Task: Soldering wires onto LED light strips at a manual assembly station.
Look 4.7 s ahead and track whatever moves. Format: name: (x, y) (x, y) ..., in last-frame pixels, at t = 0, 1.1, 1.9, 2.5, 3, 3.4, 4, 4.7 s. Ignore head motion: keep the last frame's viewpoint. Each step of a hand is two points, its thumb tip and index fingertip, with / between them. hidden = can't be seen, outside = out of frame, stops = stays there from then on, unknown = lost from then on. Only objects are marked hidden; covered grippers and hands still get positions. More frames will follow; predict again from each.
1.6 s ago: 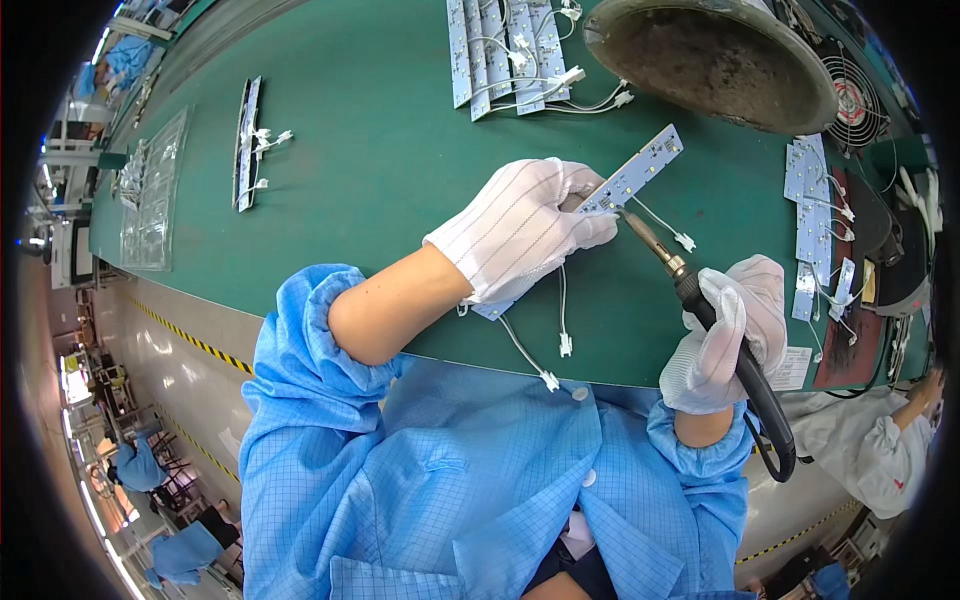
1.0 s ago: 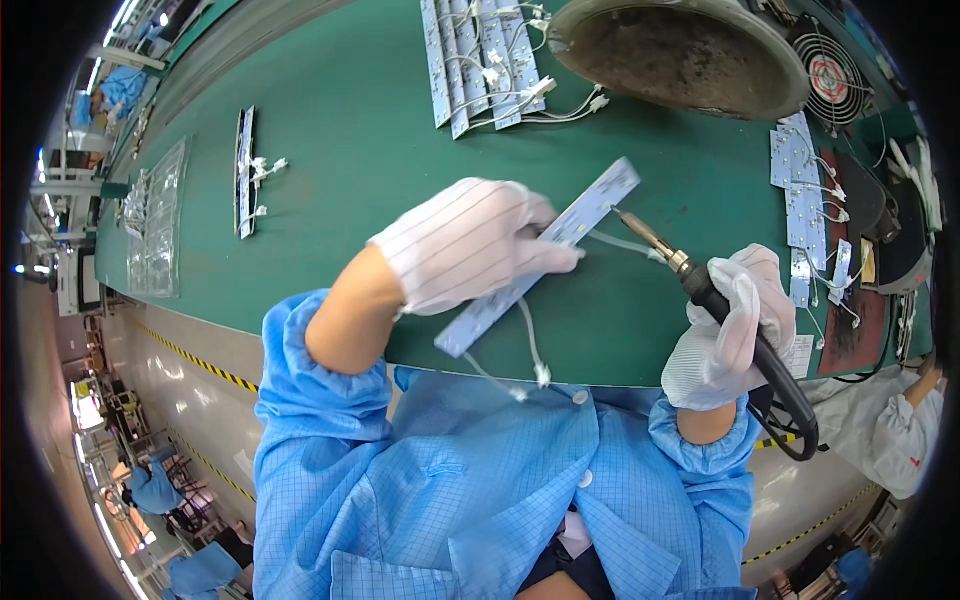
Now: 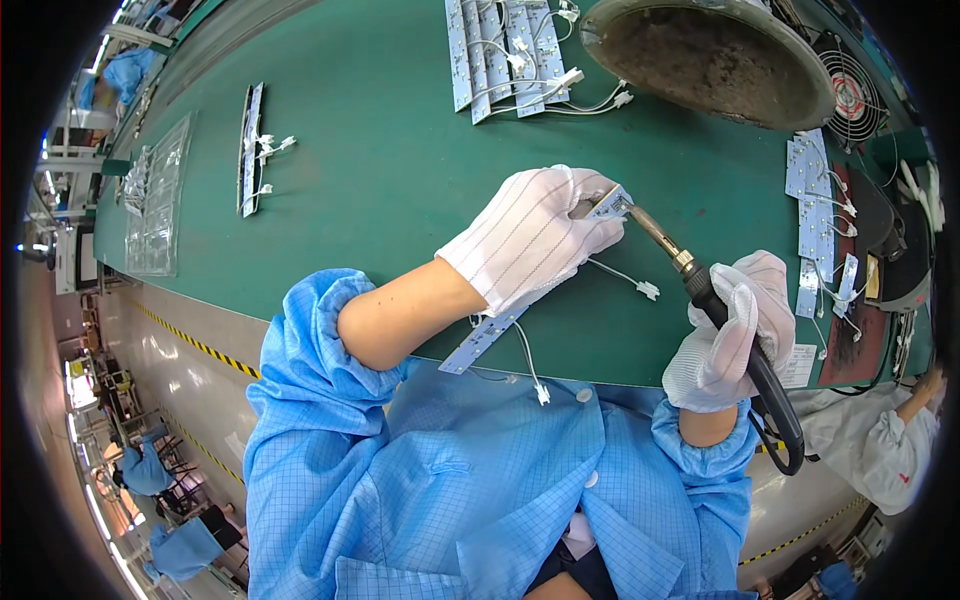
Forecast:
black soldering iron: (705, 294) (705, 295) (736, 284) (726, 271) (735, 266) (745, 264) (740, 254) (752, 262)
LED strip with white wires: (537, 282) (536, 278) (497, 269) (239, 155) stops
LED strip with white wires: (456, 48) (456, 48) (456, 48) (456, 48) (456, 48) (454, 15) outside outside
LED strip with white wires: (477, 55) (477, 55) (477, 55) (477, 55) hidden hidden hidden (494, 40)
left hand: (615, 235)/(605, 214) (615, 225)/(599, 201) (500, 312)/(488, 246) (241, 134)/(248, 141) (520, 83)/(451, 54) (470, 21)/(481, 5) (382, 31)/(409, 5) (332, 135)/(376, 95)
right hand: (728, 316)/(730, 282) (728, 304)/(726, 277) (757, 284)/(742, 258) (741, 275)/(743, 246) (758, 251)/(740, 229) (777, 252)/(750, 229) (734, 260)/(769, 234) (755, 271)/(778, 243)

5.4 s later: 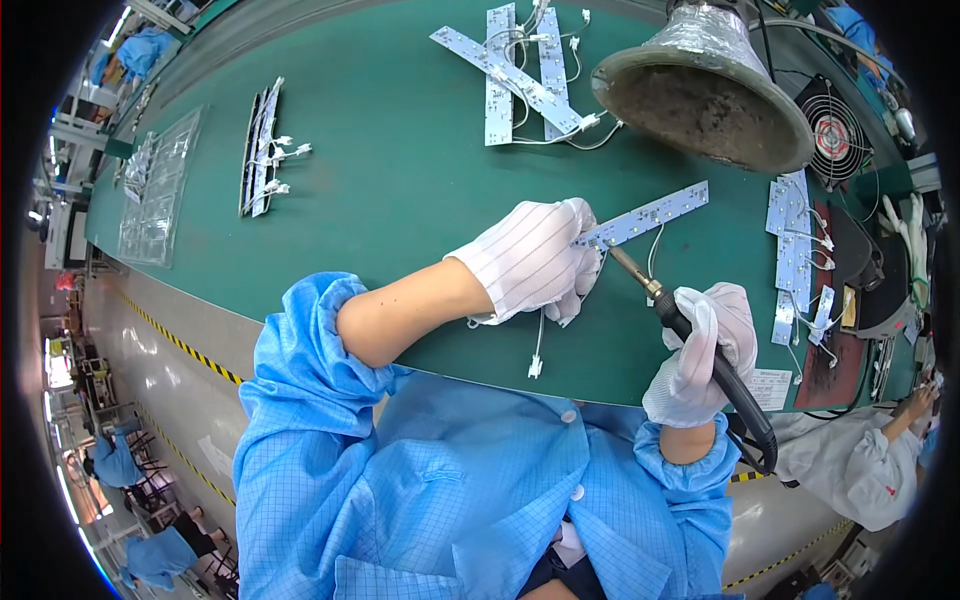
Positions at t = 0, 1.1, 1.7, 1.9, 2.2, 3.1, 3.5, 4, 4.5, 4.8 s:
black soldering iron: (678, 319) (674, 323) (669, 323) (703, 316) (707, 316) (683, 324) (692, 324) (684, 323) (708, 314) (703, 319)
LED strip with white wires: (593, 240) (597, 239) (595, 238) (570, 265) (575, 267) (583, 259) (581, 254) (578, 254) (541, 289) (532, 299)
left hand: (589, 256)/(575, 264) (587, 257)/(576, 263) (593, 258)/(579, 264) (558, 284)/(504, 250) (599, 275)/(572, 252) (600, 274)/(587, 256) (600, 265)/(585, 237) (602, 262)/(587, 232) (613, 258)/(583, 206) (612, 270)/(604, 241)
right hand: (698, 323)/(695, 296) (690, 335)/(690, 314) (670, 326)/(685, 304) (707, 315)/(734, 302) (704, 308)/(739, 299) (705, 333)/(703, 312) (711, 332)/(715, 303) (701, 332)/(701, 303) (706, 312)/(738, 309) (726, 319)/(734, 301)

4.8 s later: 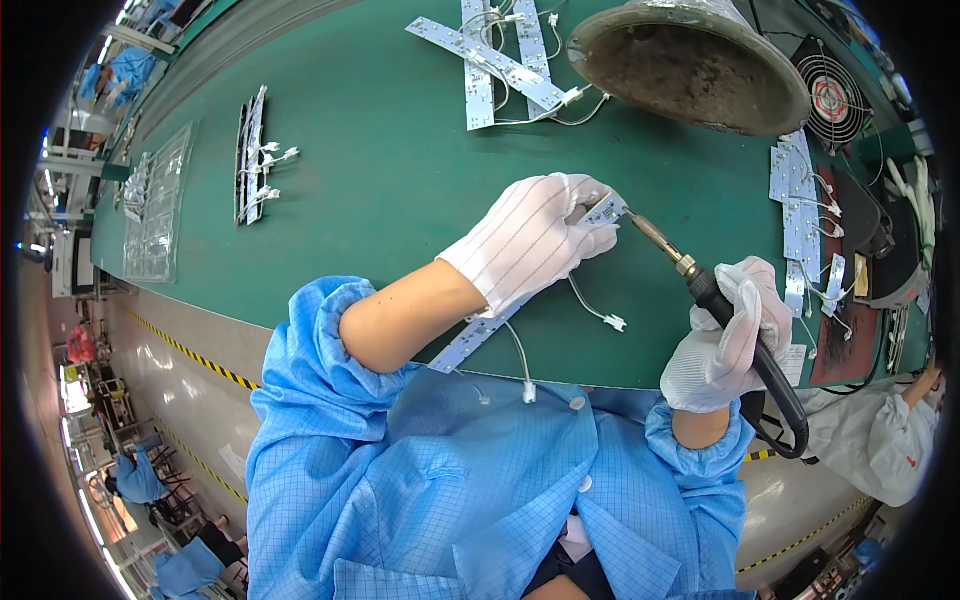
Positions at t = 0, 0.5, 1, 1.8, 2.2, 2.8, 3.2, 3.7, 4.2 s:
black soldering iron: (710, 294) (701, 297) (704, 297) (694, 293) (699, 281) (716, 284) (709, 275) stops
LED strip with white wires: (531, 282) (534, 284) (529, 281) (527, 279) (488, 278) (240, 169) stops
LED strip with white wires: (487, 60) (487, 60) (487, 60) (487, 60) (487, 60) (487, 60) (487, 60) (497, 56) (427, 54)
left hand: (612, 248)/(602, 218) (613, 244)/(600, 217) (609, 236)/(592, 212) (607, 244)/(591, 211) (501, 310)/(484, 267) (249, 159)/(249, 160) (416, 75)/(416, 59) (471, 50)/(474, 46) (409, 39)/(423, 27)
right hand: (734, 293)/(742, 274) (714, 301)/(733, 275) (714, 294)/(726, 281) (712, 294)/(717, 278) (725, 285)/(706, 256) (722, 283)/(732, 256) (731, 269)/(720, 248) (729, 271)/(718, 250) (717, 267)/(716, 252)

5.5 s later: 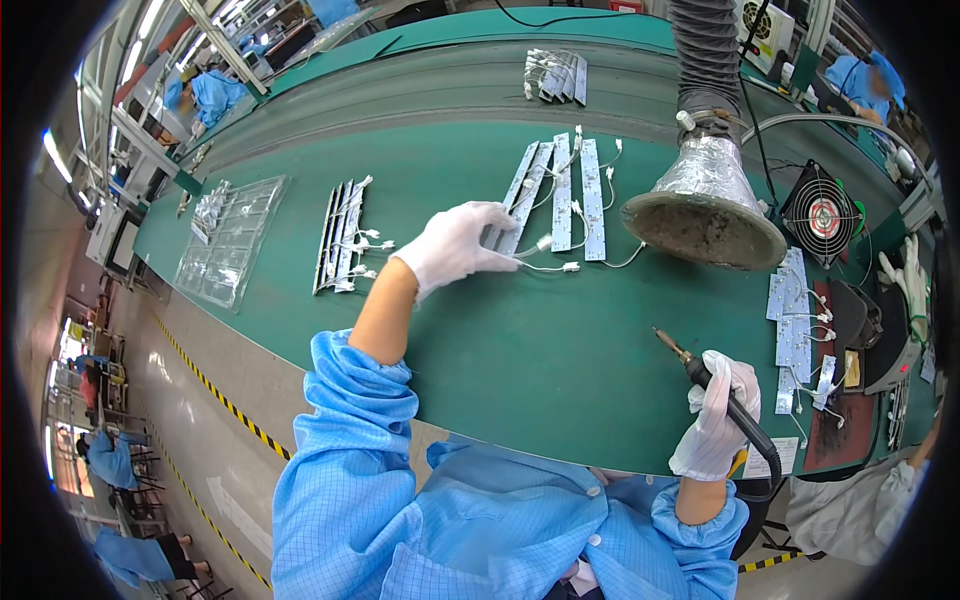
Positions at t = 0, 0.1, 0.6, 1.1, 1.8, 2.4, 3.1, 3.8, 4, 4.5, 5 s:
black soldering iron: (702, 376) (702, 375) (699, 379) (699, 379) (696, 380) (699, 377) (722, 352) (711, 332) stops
LED strip with white wires: (511, 192) (512, 188) (528, 177) (537, 169) (537, 169) (549, 198) stops
LED strip with white wires: (525, 198) (522, 197) (537, 184) (565, 203) stops
LED strip with white wires: (561, 192) (561, 192) (561, 192) (563, 175) (579, 200) stops
left hand: (511, 266)/(510, 231) (523, 264)/(520, 222) (531, 232)/(523, 216) (563, 236)/(562, 205) (555, 241)/(550, 212) (551, 228)/(537, 217) (544, 202)/(538, 201) (551, 196)/(549, 196) (555, 195)/(550, 198) (384, 190)/(350, 173) (344, 234)/(336, 222)
right hand: (697, 382)/(716, 357) (698, 375)/(717, 355) (699, 379)/(711, 361) (697, 375)/(712, 361) (689, 380)/(709, 361) (701, 373)/(711, 362) (727, 350)/(726, 321) (697, 336)/(699, 308) (689, 336)/(692, 309) (698, 339)/(700, 313) (700, 346)/(705, 319)

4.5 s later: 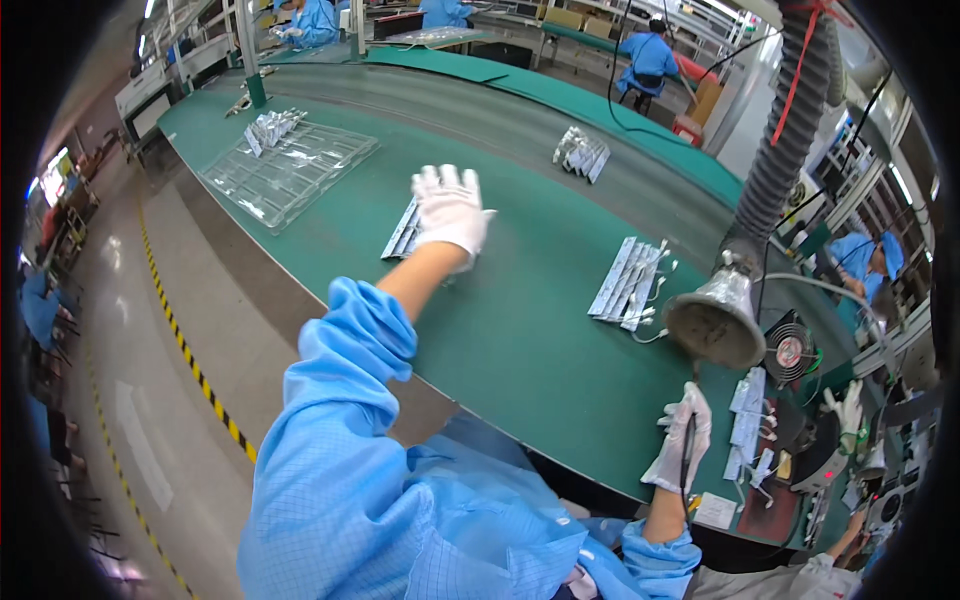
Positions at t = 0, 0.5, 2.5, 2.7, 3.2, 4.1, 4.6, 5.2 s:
black soldering iron: (693, 408) (691, 407) (661, 431) (664, 430) (680, 448) stops
bunch of wired LED strips: (582, 154) (582, 154) hidden hidden (527, 201) (519, 296) (518, 308) (518, 308)
left hand: (487, 205)/(466, 175) (420, 221)/(414, 206) (777, 305)/(779, 303) (771, 286)/(769, 283) (510, 223)/(501, 209) (505, 327)/(479, 289) (485, 303)/(470, 298) (499, 309)/(470, 292)
right hand: (686, 404)/(689, 388) (687, 409)/(691, 394) (644, 438)/(655, 433) (649, 438)/(655, 437) (663, 456)/(674, 439) stops

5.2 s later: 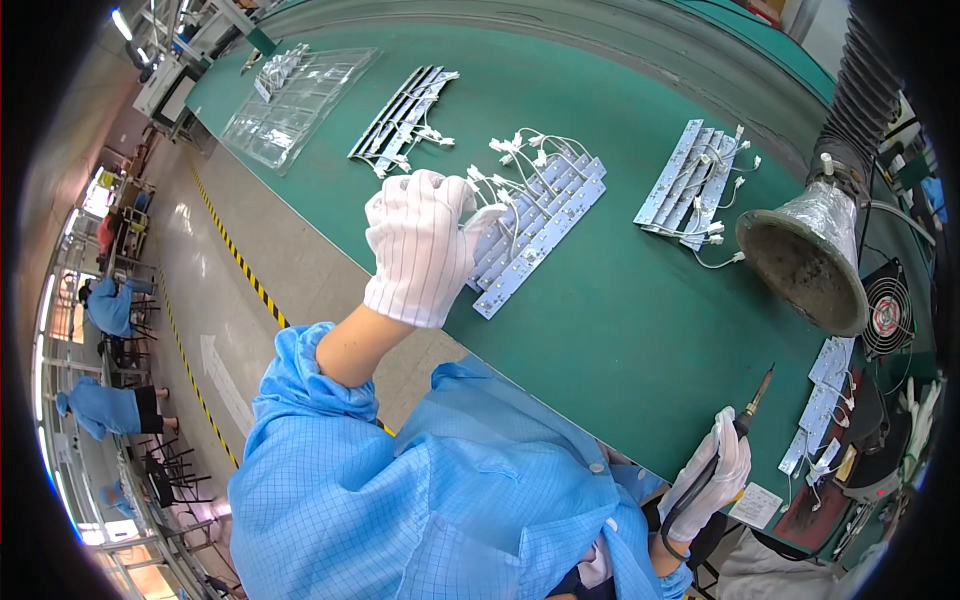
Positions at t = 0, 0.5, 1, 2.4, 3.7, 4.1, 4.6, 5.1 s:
black soldering iron: (737, 430) (737, 432) (734, 427) (739, 432) (727, 414) (720, 405) (717, 404) (721, 412)
bunch of wired LED strips: (530, 225) (558, 216) (539, 187) (651, 169) stops
LED strip with white wires: hidden hidden hidden (611, 140) (684, 328) stops
left hand: (507, 223)/(468, 205) (518, 230)/(538, 181) (600, 284)/(604, 193) (617, 166)/(589, 151) (677, 343)/(685, 319) stops
right hand: (714, 439)/(729, 419) (714, 438)/(726, 421) (710, 435)/(723, 417) (717, 439)/(731, 423) (742, 427)/(744, 408) (729, 424)/(738, 400) (730, 417)/(735, 398) (732, 426)/(739, 406)

